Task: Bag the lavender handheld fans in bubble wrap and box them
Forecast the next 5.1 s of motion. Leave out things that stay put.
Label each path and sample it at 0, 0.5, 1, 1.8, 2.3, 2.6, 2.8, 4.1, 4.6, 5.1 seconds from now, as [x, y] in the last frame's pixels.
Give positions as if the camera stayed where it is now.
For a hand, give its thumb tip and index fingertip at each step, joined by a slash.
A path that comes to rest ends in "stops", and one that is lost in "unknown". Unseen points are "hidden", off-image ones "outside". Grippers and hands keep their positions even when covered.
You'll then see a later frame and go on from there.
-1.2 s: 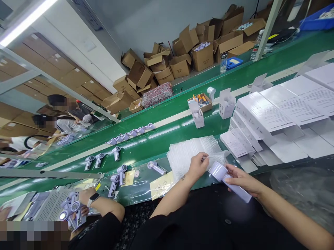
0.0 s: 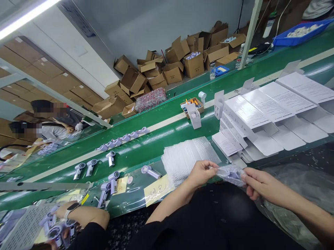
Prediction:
lavender handheld fan: [233, 176] [209, 169] [178, 160] [168, 119] [171, 123] [172, 125] [172, 125] hidden hidden hidden
lavender handheld fan: [151, 172] [151, 172] [151, 172] [151, 172] [151, 172] [148, 171] [150, 175] [227, 173] [229, 176] [230, 178]
bubble wrap bag: [230, 174] [208, 169] [177, 159] [168, 118] [171, 122] [172, 124] [172, 124] hidden hidden hidden
white product box: [228, 144] [228, 144] [203, 135] [175, 126] [174, 126] [181, 123] stops
left hand: [218, 169]/[217, 167] [203, 163]/[201, 164] [166, 156]/[167, 155] [165, 121]/[165, 121] [177, 129]/[178, 127] [150, 157]/[147, 158] [154, 168]/[151, 171] [215, 158]/[216, 159] [214, 162]/[218, 163] [210, 164]/[212, 163]
right hand: [240, 174]/[244, 183] [223, 157]/[231, 158] unknown

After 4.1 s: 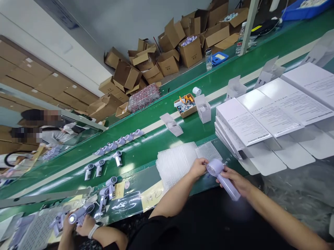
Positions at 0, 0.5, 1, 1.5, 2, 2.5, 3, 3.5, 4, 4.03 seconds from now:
lavender handheld fan: [223, 178] [225, 184] [225, 188] [225, 191] [223, 180] [206, 173] [177, 152] [200, 146] [212, 151] [212, 151]
bubble wrap bag: [208, 154] [204, 155] [210, 154] [209, 179] [221, 190] [203, 184] [173, 158] [199, 148] [213, 152] [213, 152]
white product box: hidden hidden hidden hidden [226, 157] [234, 150] [213, 142] [205, 151] [212, 156] [212, 156]
left hand: [209, 166]/[210, 166] [206, 176]/[210, 176] [203, 177]/[205, 175] [210, 188]/[214, 186] [207, 191]/[206, 176] [190, 172]/[190, 171] [156, 156]/[161, 155] [197, 148]/[191, 147] [215, 169]/[211, 151] [213, 171]/[211, 150]
right hand: [221, 175]/[217, 168] [218, 179]/[219, 172] [218, 184]/[221, 181] [217, 186]/[219, 186] [230, 190]/[230, 191] [245, 161]/[253, 152] [220, 161]/[212, 156] [205, 160]/[206, 153] [207, 162]/[211, 148] [207, 162]/[211, 148]

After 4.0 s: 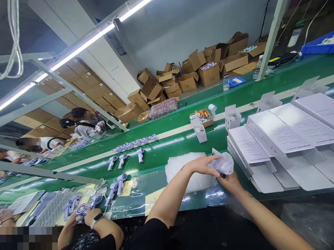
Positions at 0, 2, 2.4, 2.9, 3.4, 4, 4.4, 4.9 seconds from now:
lavender handheld fan: [223, 165] [180, 137] hidden hidden hidden hidden hidden hidden
bubble wrap bag: [223, 163] [179, 136] hidden hidden hidden hidden hidden hidden
bubble wrap bag: hidden hidden hidden hidden hidden [203, 168] [205, 173] [211, 175]
white product box: [223, 170] [179, 138] [186, 135] stops
stack of bubble wrap bags: [189, 171] [189, 171] [186, 174] [183, 177] [185, 176] [181, 174] stops
left hand: [223, 180]/[222, 161] [175, 190]/[175, 187] [180, 183]/[180, 179] [194, 181]/[190, 171] [209, 194]/[207, 183] [213, 195]/[214, 183] [207, 188]/[207, 187] [206, 187]/[207, 187]
right hand: [216, 173]/[222, 160] [182, 140]/[180, 132] [200, 174]/[204, 166] [199, 179]/[202, 171] [216, 165]/[215, 162] [227, 205]/[226, 208] [221, 190]/[222, 189] [215, 180]/[215, 174]

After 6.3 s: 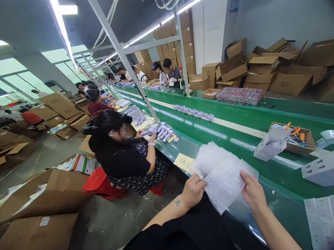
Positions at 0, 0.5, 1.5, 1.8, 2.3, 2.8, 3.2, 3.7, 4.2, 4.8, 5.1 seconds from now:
lavender handheld fan: hidden hidden hidden hidden hidden [172, 144] [172, 144] [178, 138] [171, 140] [242, 175] [279, 198]
bubble wrap bag: [225, 185] [220, 193] hidden hidden hidden [211, 180] [205, 178] [178, 186] [189, 164] [230, 179] [248, 174]
left hand: [202, 184]/[207, 185] [197, 195]/[202, 197] [208, 200]/[202, 198] [203, 196]/[203, 196] [193, 191]/[198, 188] [193, 180]/[196, 179] [180, 176]/[184, 177] [170, 189]/[173, 186] [184, 158]/[186, 160] [229, 171]/[229, 172] [244, 187]/[248, 188]
right hand: [240, 172]/[242, 171] [231, 175]/[232, 175] unknown

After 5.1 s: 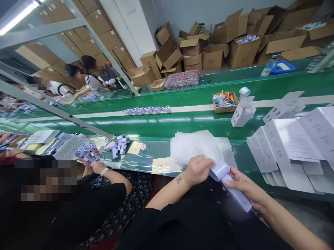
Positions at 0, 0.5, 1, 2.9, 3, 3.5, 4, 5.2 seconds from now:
lavender handheld fan: [231, 184] [267, 200] [271, 207] [260, 152] [257, 150] [218, 129] [237, 61] [258, 62]
bubble wrap bag: [210, 151] [221, 147] [226, 151] [230, 163] [231, 161] [205, 148] [211, 104] [226, 103]
white product box: hidden hidden hidden [301, 137] [301, 137] [275, 142] [226, 107] [225, 110]
left hand: [211, 165]/[214, 164] [223, 163]/[224, 162] [222, 173]/[227, 172] [227, 174]/[235, 154] [223, 164]/[228, 156] [201, 147]/[208, 138] [203, 102]/[200, 101] [225, 106]/[223, 105]
right hand: [225, 180]/[219, 167] [254, 198]/[238, 170] [240, 184]/[236, 173] [242, 158]/[244, 161] [253, 158]/[256, 159] [265, 154]/[268, 154] [222, 118]/[222, 115] [222, 117]/[226, 108]

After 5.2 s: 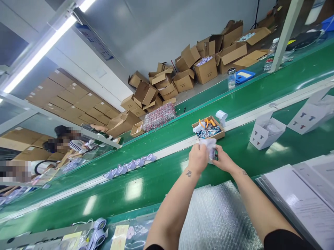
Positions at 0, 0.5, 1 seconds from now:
lavender handheld fan: [208, 148] [210, 149] [215, 152]
bubble wrap bag: [208, 147] [210, 148] [215, 151]
left hand: [207, 151]/[205, 150] [215, 161]/[213, 154] [219, 212]/[220, 206]
right hand: [212, 160]/[212, 147] [215, 159]/[213, 146] [221, 157]/[217, 143]

